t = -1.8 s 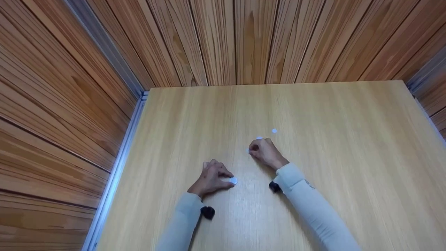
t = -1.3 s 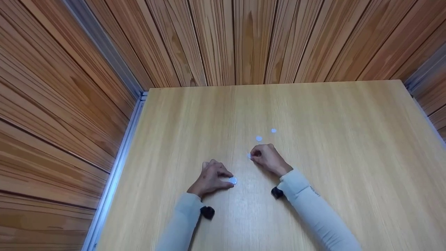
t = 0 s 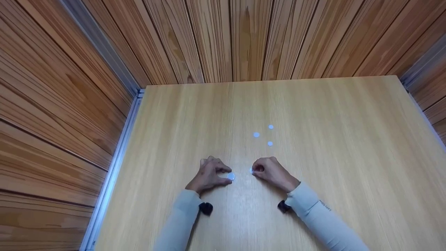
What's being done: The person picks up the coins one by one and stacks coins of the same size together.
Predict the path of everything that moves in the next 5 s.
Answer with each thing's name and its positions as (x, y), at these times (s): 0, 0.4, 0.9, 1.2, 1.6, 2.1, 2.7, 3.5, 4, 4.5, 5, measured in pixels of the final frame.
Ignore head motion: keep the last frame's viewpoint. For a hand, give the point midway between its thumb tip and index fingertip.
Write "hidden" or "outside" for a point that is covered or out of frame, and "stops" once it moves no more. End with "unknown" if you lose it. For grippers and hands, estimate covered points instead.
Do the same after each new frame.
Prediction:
left hand: (235, 177) (238, 177) (246, 178) (249, 178) (251, 179) stops
right hand: (255, 173) (254, 176) (253, 179) (254, 180) (254, 180) (254, 180) (255, 180) (257, 176) (260, 161) (263, 143) (262, 137)

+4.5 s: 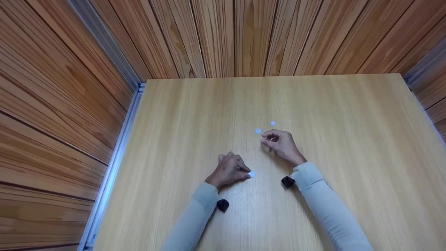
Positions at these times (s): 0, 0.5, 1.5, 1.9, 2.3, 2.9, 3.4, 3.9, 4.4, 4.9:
right hand: (265, 140) (264, 133) (261, 132) (261, 131) (260, 132) (260, 132) (260, 132) (261, 133) (263, 135) (266, 139)

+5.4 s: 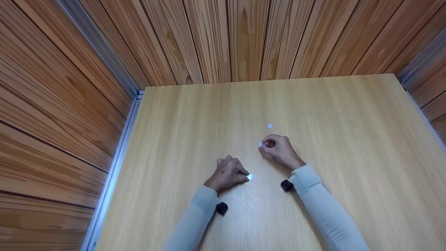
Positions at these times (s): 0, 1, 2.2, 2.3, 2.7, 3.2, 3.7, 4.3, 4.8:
small silver coin: (261, 144) (263, 153) (261, 166) (261, 167) (259, 172) (255, 176) stops
right hand: (265, 146) (268, 155) (265, 169) (265, 169) (263, 174) (261, 178) stops

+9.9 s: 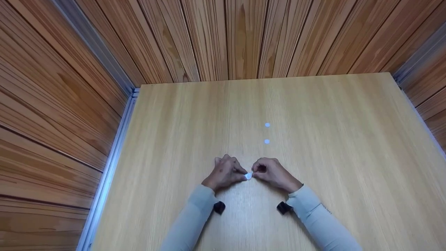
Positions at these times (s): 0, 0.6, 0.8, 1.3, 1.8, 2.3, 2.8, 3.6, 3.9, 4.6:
right hand: (256, 174) (260, 166) (262, 163) (267, 156) (270, 149) (271, 145) (270, 144) (270, 144) (270, 144) (271, 149)

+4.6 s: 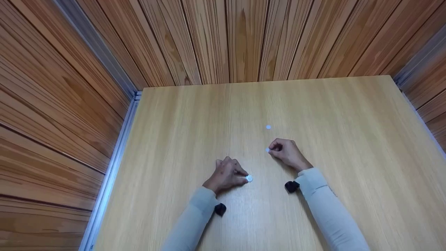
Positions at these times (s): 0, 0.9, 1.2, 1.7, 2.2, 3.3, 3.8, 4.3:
tiny silver coin: (268, 151) (269, 161) (269, 164) (268, 172) (267, 176) stops
right hand: (272, 151) (273, 162) (273, 166) (273, 174) (271, 178) stops

